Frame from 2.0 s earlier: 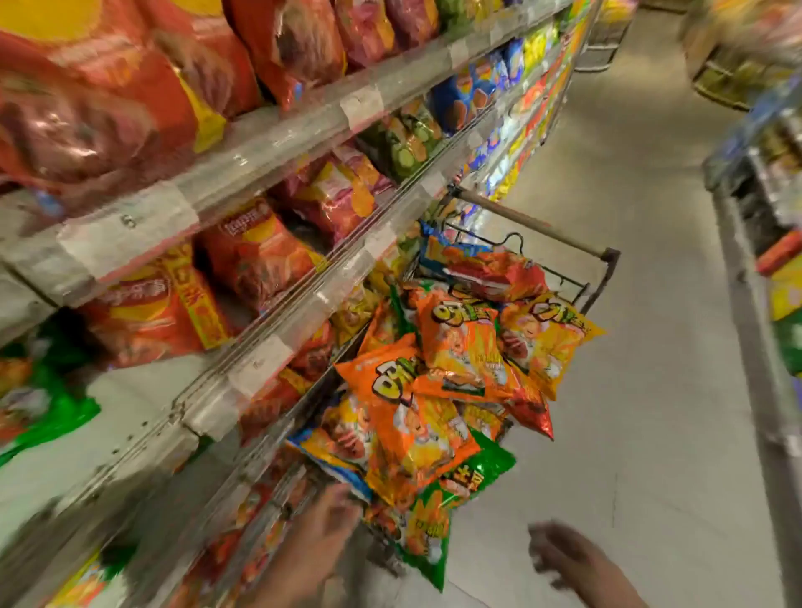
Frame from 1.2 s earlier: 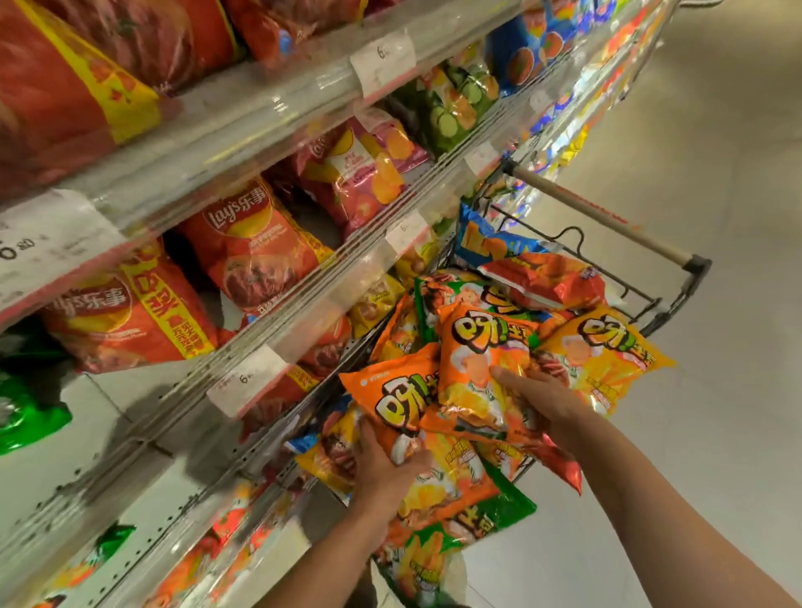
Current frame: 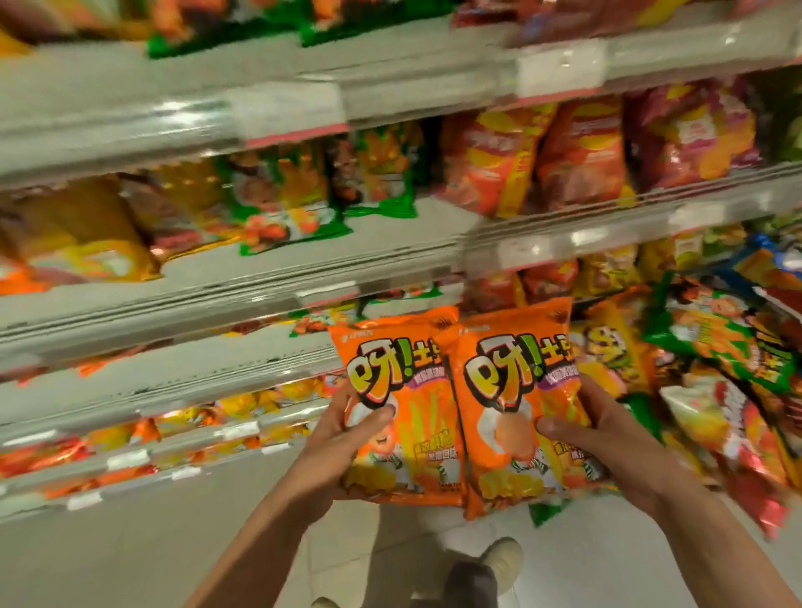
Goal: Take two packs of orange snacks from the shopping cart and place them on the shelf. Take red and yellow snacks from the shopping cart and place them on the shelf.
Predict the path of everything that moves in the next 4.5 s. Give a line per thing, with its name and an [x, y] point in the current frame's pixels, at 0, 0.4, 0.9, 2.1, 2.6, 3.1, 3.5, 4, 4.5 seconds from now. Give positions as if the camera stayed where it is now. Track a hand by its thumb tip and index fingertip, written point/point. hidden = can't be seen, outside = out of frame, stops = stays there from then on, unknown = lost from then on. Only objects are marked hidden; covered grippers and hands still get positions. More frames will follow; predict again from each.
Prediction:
orange potato stick snack bag: [401, 407] [143, 514] outside [14, 376] [38, 374] [19, 377] [21, 384] [21, 384] hidden
orange potato stick snack bag: [520, 404] [244, 478] [98, 481] [79, 369] [87, 367] [55, 377] [67, 375] [8, 405] hidden
left hand: [396, 413]/[378, 377] [109, 518]/[133, 506] outside outside outside/[18, 361] outside [35, 425]/[30, 390] [95, 480]/[119, 424] [422, 487]/[438, 433]
right hand: [540, 428]/[545, 374] [270, 496]/[283, 433] [119, 487]/[131, 457] [90, 356]/[105, 332] [100, 366]/[122, 345] [92, 374]/[92, 354] [105, 397]/[105, 365] [121, 468]/[139, 421] [500, 576]/[539, 525]

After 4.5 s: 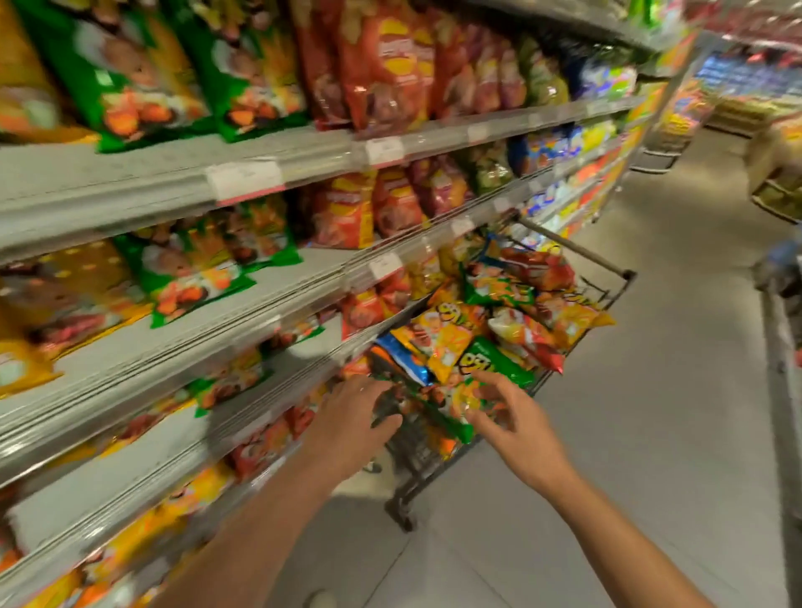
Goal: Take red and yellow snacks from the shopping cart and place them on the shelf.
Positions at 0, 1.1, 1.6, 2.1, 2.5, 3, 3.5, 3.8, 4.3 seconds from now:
red and cream chip bag: [539, 267] [539, 267] [541, 267] [511, 245] [479, 284] [475, 277] [464, 293] [474, 293] [469, 300]
yellow potato stick snack bag: [570, 316] [570, 316] [566, 313] [558, 295] [537, 295] [533, 296] [530, 299] [528, 296] [506, 284]
left hand: [403, 406]/[393, 376] [533, 259]/[510, 272] [532, 267]/[528, 269] [500, 243]/[493, 241] [496, 294]/[482, 302] [455, 279]/[441, 296] [461, 287]/[449, 294] [469, 290]/[461, 287] [474, 287]/[449, 301]
right hand: [470, 410]/[473, 375] [576, 313]/[593, 322] [565, 312]/[571, 316] [558, 301]/[563, 299] [538, 300]/[542, 298] [535, 299]/[537, 297] [541, 289]/[534, 295] [536, 290]/[530, 291] [520, 283]/[509, 275]

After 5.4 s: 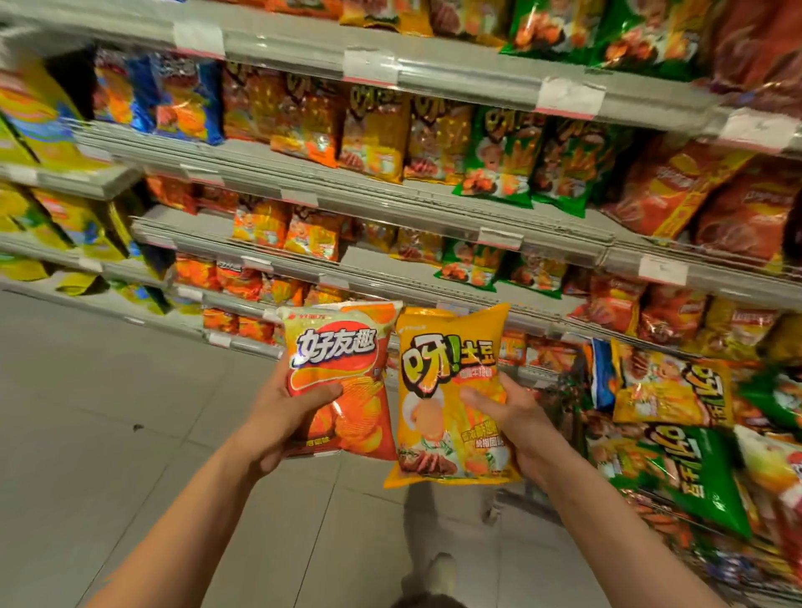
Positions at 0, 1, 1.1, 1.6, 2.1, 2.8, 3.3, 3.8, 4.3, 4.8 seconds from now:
red and cream chip bag: [341, 380] [326, 284] [317, 289] [285, 281] [206, 251] [207, 211] [216, 216] stops
yellow potato stick snack bag: [451, 395] [392, 264] [383, 259] [376, 259] stops
left hand: [341, 392]/[330, 353] [325, 284]/[318, 267] [316, 287]/[310, 273] [280, 279]/[276, 265] [199, 250]/[202, 238] [204, 201]/[199, 198] [211, 208]/[215, 206] [217, 215]/[206, 196] [231, 245]/[228, 212] [354, 291]/[356, 263]
right hand: [458, 389]/[461, 373] [402, 244]/[401, 247] [393, 237]/[388, 243] [372, 236]/[390, 242] [272, 246]/[278, 237] [235, 252]/[243, 232] [238, 256]/[243, 235] [238, 261]/[245, 241] [239, 264]/[247, 236] [400, 332]/[414, 306]

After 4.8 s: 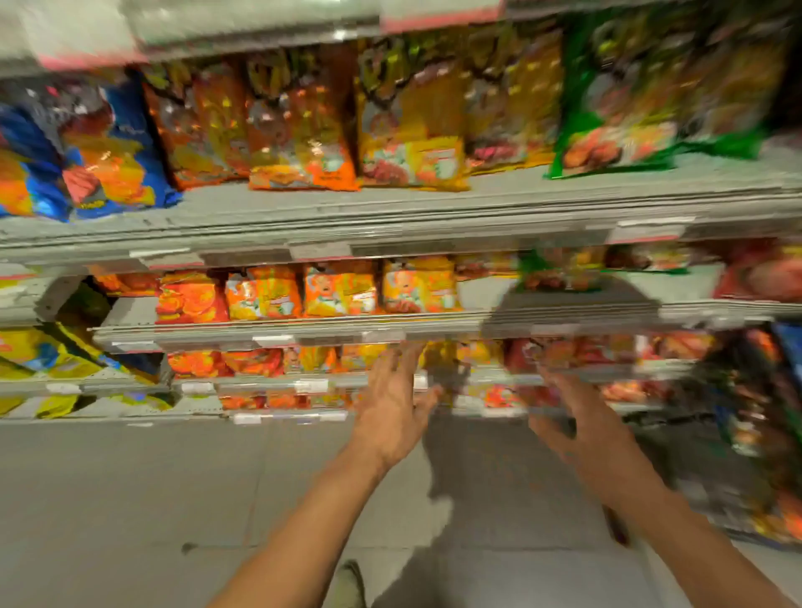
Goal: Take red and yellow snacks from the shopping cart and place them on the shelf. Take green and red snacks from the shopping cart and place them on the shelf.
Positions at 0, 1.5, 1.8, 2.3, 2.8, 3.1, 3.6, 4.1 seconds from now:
left hand: [451, 381]/[434, 332] outside outside outside outside outside outside outside
right hand: [549, 429]/[549, 377] outside outside outside outside outside outside outside

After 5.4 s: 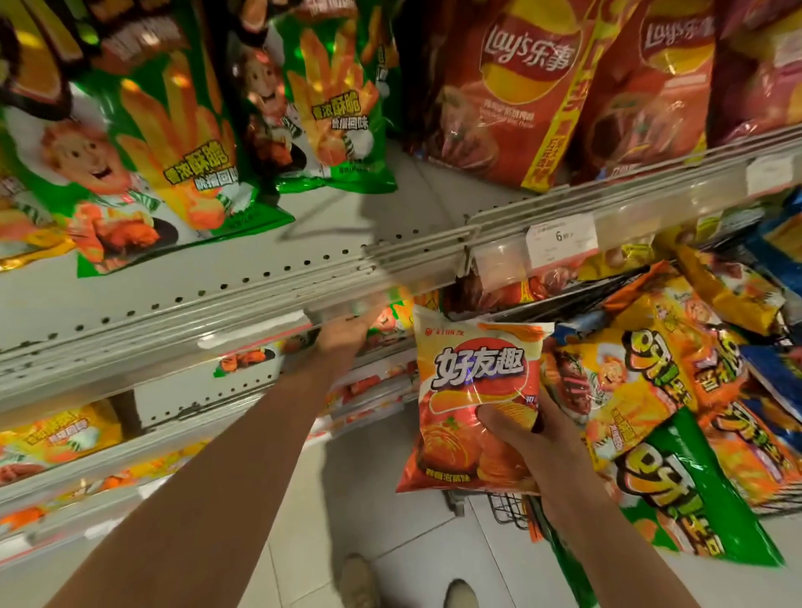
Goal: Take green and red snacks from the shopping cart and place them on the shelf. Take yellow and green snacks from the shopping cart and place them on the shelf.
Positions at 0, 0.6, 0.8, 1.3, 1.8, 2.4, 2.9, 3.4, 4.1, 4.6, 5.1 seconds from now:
red and cream chip bag: [476, 401] [483, 438] [414, 486] outside outside outside outside outside stops
green potato stick snack bag: [670, 495] [670, 495] [670, 495] [670, 495] [670, 495] [670, 495] [670, 495] [670, 495] [670, 495] [670, 495] [639, 499]
left hand: [382, 301]/[380, 323] [354, 391]/[308, 372] [266, 503]/[216, 469] outside outside outside outside outside [480, 583]/[465, 517] [619, 385]/[609, 329] [626, 380]/[606, 340]
right hand: [482, 408]/[499, 380] [491, 451]/[499, 409] [416, 516]/[411, 453] outside outside outside outside outside outside [633, 545]/[682, 552] [616, 507]/[637, 525]

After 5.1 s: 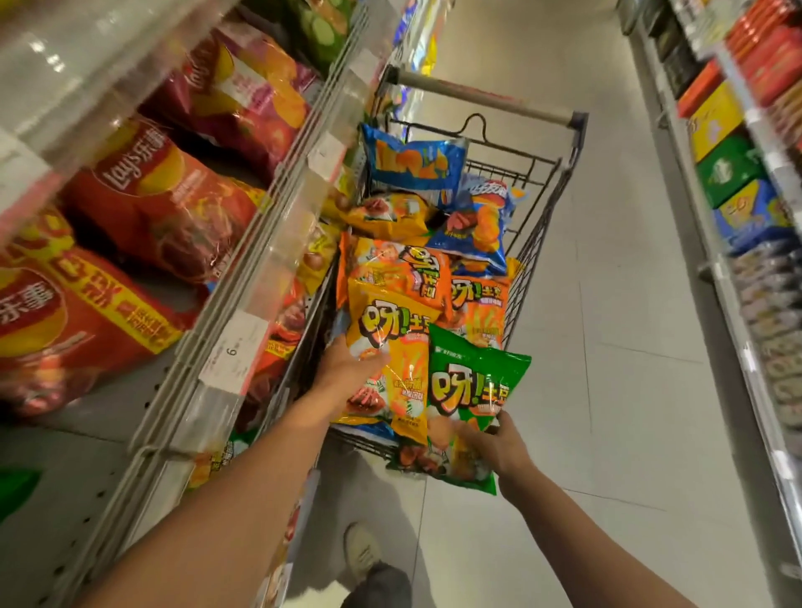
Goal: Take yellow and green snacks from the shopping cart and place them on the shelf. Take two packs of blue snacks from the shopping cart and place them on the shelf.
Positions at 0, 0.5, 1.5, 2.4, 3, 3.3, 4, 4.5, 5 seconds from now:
yellow potato stick snack bag: [388, 360] [369, 420] outside outside outside outside outside stops
green potato stick snack bag: [461, 404] [470, 427] outside outside outside outside outside outside outside
left hand: [389, 353]/[360, 333] [360, 428]/[329, 408] outside outside outside outside outside outside outside
right hand: [454, 427]/[474, 417] [469, 443]/[479, 424] outside outside/[126, 606] outside/[87, 603] outside/[96, 581] outside/[109, 592] outside outside/[249, 576]

